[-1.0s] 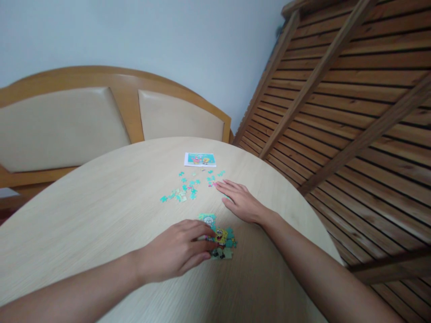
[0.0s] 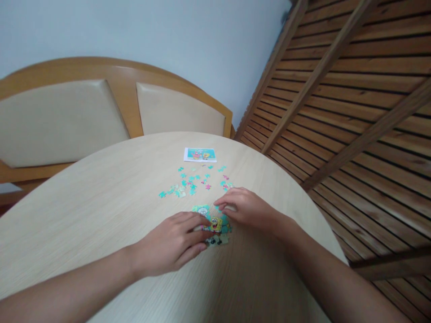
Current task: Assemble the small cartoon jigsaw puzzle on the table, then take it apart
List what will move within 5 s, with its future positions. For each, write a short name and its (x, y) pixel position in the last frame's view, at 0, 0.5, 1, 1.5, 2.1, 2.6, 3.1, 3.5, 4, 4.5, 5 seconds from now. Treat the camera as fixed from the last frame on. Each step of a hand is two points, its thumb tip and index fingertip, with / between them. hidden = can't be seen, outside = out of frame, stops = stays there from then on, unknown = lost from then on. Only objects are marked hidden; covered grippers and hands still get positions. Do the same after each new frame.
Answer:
turquoise jigsaw piece: (198, 177) (198, 177) (198, 177) (198, 177) (198, 177) (198, 177) (198, 177) (198, 177) (198, 177) (198, 177) (203, 192)
right hand: (222, 207)/(214, 206) (223, 209)/(212, 207) (222, 210)/(213, 206) (221, 210)/(218, 206) (222, 212)/(221, 206) (222, 212)/(218, 214) (221, 214)/(219, 215) (221, 214)/(218, 214) (215, 202)/(213, 201) (208, 185)/(205, 182) (207, 195)/(202, 198)

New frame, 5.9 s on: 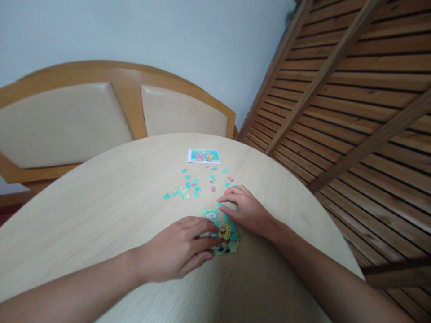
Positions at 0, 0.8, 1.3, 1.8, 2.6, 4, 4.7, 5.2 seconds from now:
turquoise jigsaw piece: (220, 205) (221, 209) (218, 219) stops
right hand: (220, 207)/(217, 203) (223, 209)/(220, 209) (218, 218)/(219, 218) (218, 220)/(220, 218) (219, 214)/(221, 214) (244, 188)/(239, 187) (236, 187)/(231, 181) (233, 191)/(230, 181)

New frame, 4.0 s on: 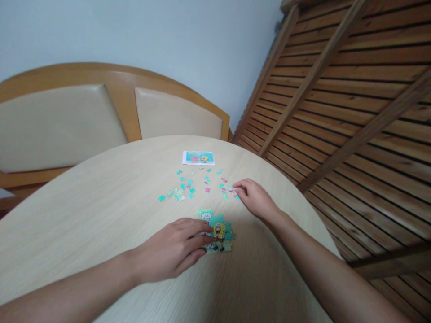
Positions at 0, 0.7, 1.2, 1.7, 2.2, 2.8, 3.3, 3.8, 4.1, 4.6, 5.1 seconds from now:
left hand: (204, 251)/(217, 244) (204, 252)/(218, 244) (203, 254)/(218, 246) (205, 246)/(213, 241) (173, 201)/(174, 196) (167, 199)/(168, 193) (166, 196)/(169, 192) (174, 199)/(177, 193) (180, 202)/(183, 195) (182, 204)/(188, 200) (182, 204)/(187, 202)
right hand: (237, 189)/(233, 188) (230, 188)/(225, 182) (227, 192)/(224, 182) (228, 192)/(225, 184) (227, 193)/(225, 184) (228, 193)/(225, 183) (227, 193)/(224, 183) (227, 194)/(225, 183) (227, 193)/(225, 184) (230, 190)/(226, 184) (238, 188)/(233, 184)

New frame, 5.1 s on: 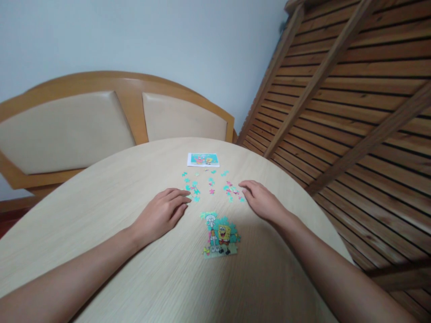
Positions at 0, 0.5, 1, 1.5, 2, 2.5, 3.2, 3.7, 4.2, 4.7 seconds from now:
turquoise jigsaw piece: (230, 198) (230, 198) (230, 198) (231, 204) (230, 209) (224, 211) (221, 214) (219, 216) stops
left hand: (187, 205)/(192, 203) (198, 251)/(215, 239) (199, 261)/(216, 245) stops
right hand: (243, 189)/(238, 186) (246, 192)/(244, 194) (238, 200)/(230, 196) (234, 201)/(238, 205) (233, 208)/(234, 210) (231, 213)/(222, 210) (222, 212)/(221, 212) (221, 215)/(220, 216) (221, 219)/(221, 217) (239, 193)/(232, 192)

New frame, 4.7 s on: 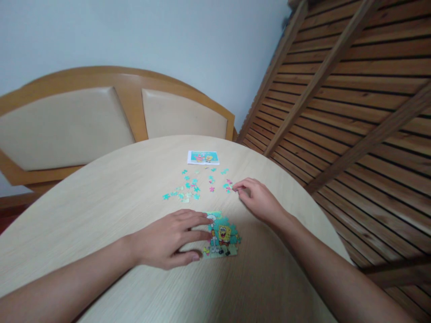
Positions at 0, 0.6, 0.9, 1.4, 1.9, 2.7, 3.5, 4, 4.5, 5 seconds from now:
turquoise jigsaw piece: (197, 196) (197, 196) (197, 196) (197, 196) (198, 196) (222, 206) (226, 212) (227, 211) (228, 214) (224, 214)
left hand: (200, 259)/(214, 241) (200, 259)/(215, 241) (199, 259)/(215, 240) (200, 260)/(216, 242) (199, 227)/(207, 213) (199, 247)/(218, 239) (198, 244)/(215, 235) stops
right hand: (239, 191)/(232, 190) (236, 193)/(231, 192) (235, 193)/(230, 192) (245, 186)/(238, 186) (243, 187)/(238, 188) (225, 206)/(220, 207) (230, 211)/(226, 214) (230, 212)/(229, 209) (232, 216)/(228, 212) (227, 212)/(224, 214)

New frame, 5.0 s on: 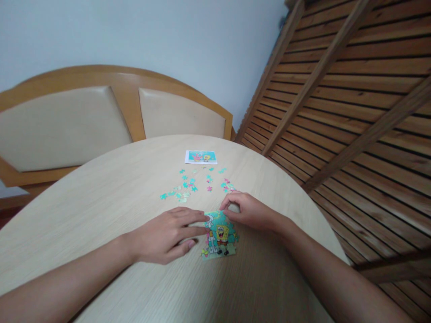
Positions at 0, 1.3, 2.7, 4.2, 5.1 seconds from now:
turquoise jigsaw piece: (192, 180) (192, 180) (192, 180) (197, 183) (207, 197)
right hand: (225, 211)/(221, 213) (242, 190)/(241, 191) (228, 192)/(226, 184) (204, 188)/(196, 184) (208, 200)/(206, 199)

